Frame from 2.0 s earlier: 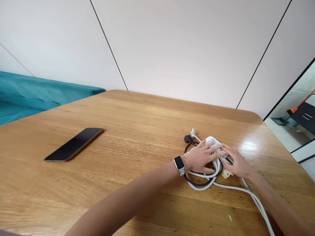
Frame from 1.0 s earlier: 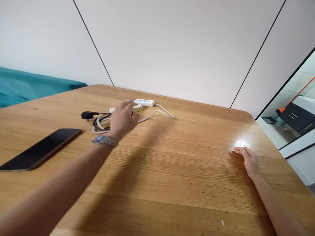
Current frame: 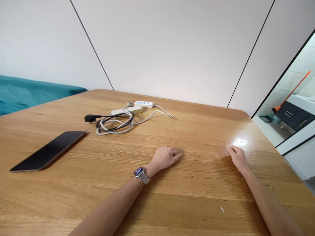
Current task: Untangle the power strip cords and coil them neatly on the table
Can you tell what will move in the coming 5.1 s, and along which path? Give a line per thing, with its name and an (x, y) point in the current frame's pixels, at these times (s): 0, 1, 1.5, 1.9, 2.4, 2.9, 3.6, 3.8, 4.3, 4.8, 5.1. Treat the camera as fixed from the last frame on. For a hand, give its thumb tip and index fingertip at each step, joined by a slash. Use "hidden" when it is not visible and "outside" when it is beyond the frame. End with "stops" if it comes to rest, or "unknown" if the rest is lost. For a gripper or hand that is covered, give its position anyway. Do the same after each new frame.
left hand: (181, 154)/(172, 161) (181, 153)/(172, 162) (181, 152)/(170, 159) (180, 146)/(170, 153) (180, 149)/(170, 155) (180, 149)/(170, 155) (180, 149)/(171, 157) (182, 151)/(174, 159) (225, 206)/(218, 199) (191, 157)/(184, 164) (192, 157)/(184, 164)
right hand: (226, 146)/(229, 155) (221, 150)/(231, 157) (224, 148)/(232, 155) (225, 144)/(231, 153) stops

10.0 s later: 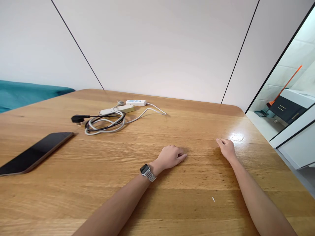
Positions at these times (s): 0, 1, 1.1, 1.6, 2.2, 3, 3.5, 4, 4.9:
cream power strip with black cord: (117, 109) (117, 109) (117, 109) (117, 109) (117, 109) (118, 110) (137, 117) (157, 126) (157, 125)
left hand: (185, 154)/(178, 160) (185, 154)/(177, 160) (186, 154)/(177, 161) (186, 154)/(178, 160) (185, 154)/(177, 160) (126, 125)/(119, 121) (160, 141)/(158, 133) (146, 137)/(142, 134) (152, 142)/(155, 127)
right hand: (217, 139)/(221, 147) (217, 139)/(222, 147) (217, 139)/(222, 147) (217, 139)/(221, 147) (217, 139)/(222, 147) (217, 139)/(222, 147) (217, 139)/(221, 147) (191, 143)/(191, 144) (182, 148)/(181, 144)

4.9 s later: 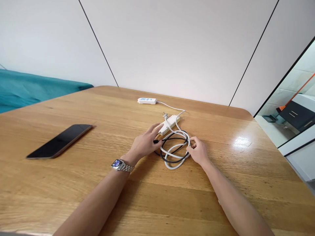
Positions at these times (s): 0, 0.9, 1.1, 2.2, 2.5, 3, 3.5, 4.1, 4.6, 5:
cream power strip with black cord: (168, 124) (168, 124) (167, 125) (166, 127) (165, 126) (165, 127) (164, 127) (167, 122) (163, 121) (159, 122)
left hand: (161, 140)/(164, 125) (155, 137)/(159, 133) (153, 134)/(154, 135) (174, 153)/(176, 153) (174, 155)/(173, 152) (190, 145)/(188, 146) (189, 145)/(189, 153) (166, 116)/(167, 122) (164, 131)/(157, 132) (168, 141)/(162, 142)
right hand: (189, 148)/(188, 143) (190, 148)/(190, 145) (190, 148)/(189, 145) (192, 141)/(191, 142) (187, 148)/(185, 142) (189, 153)/(182, 150) (187, 148)/(183, 143) (209, 137)/(207, 141) (209, 139)/(209, 145) (199, 148)/(206, 152)

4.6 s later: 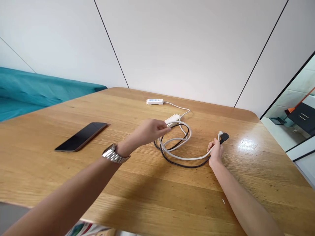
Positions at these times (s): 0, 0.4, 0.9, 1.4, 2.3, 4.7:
cream power strip with black cord: (171, 121) (168, 122) (171, 123) (174, 123) (172, 124) (162, 122)
left hand: (171, 130)/(165, 131) (174, 139)/(169, 141) (206, 139)/(205, 136) (203, 141)/(209, 133) (215, 160)/(212, 161) (183, 147)/(180, 149)
right hand: (214, 139)/(213, 145) (203, 147)/(210, 152) (212, 135)/(200, 156) (217, 134)/(216, 143) outside (270, 137)/(254, 137)

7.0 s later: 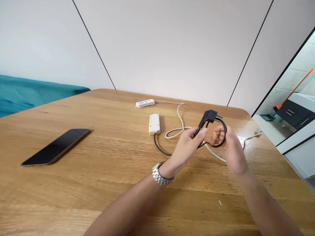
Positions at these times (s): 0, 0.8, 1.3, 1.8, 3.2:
cream power strip with black cord: (155, 124) (150, 125) (153, 125) (160, 134) (199, 181)
left hand: (210, 128)/(200, 141) (143, 108)/(154, 130) (125, 114)/(123, 128) (135, 110)/(141, 133) (203, 136)/(186, 159)
right hand: (227, 129)/(214, 132) (166, 181)/(164, 155) (152, 209)/(150, 191) unknown

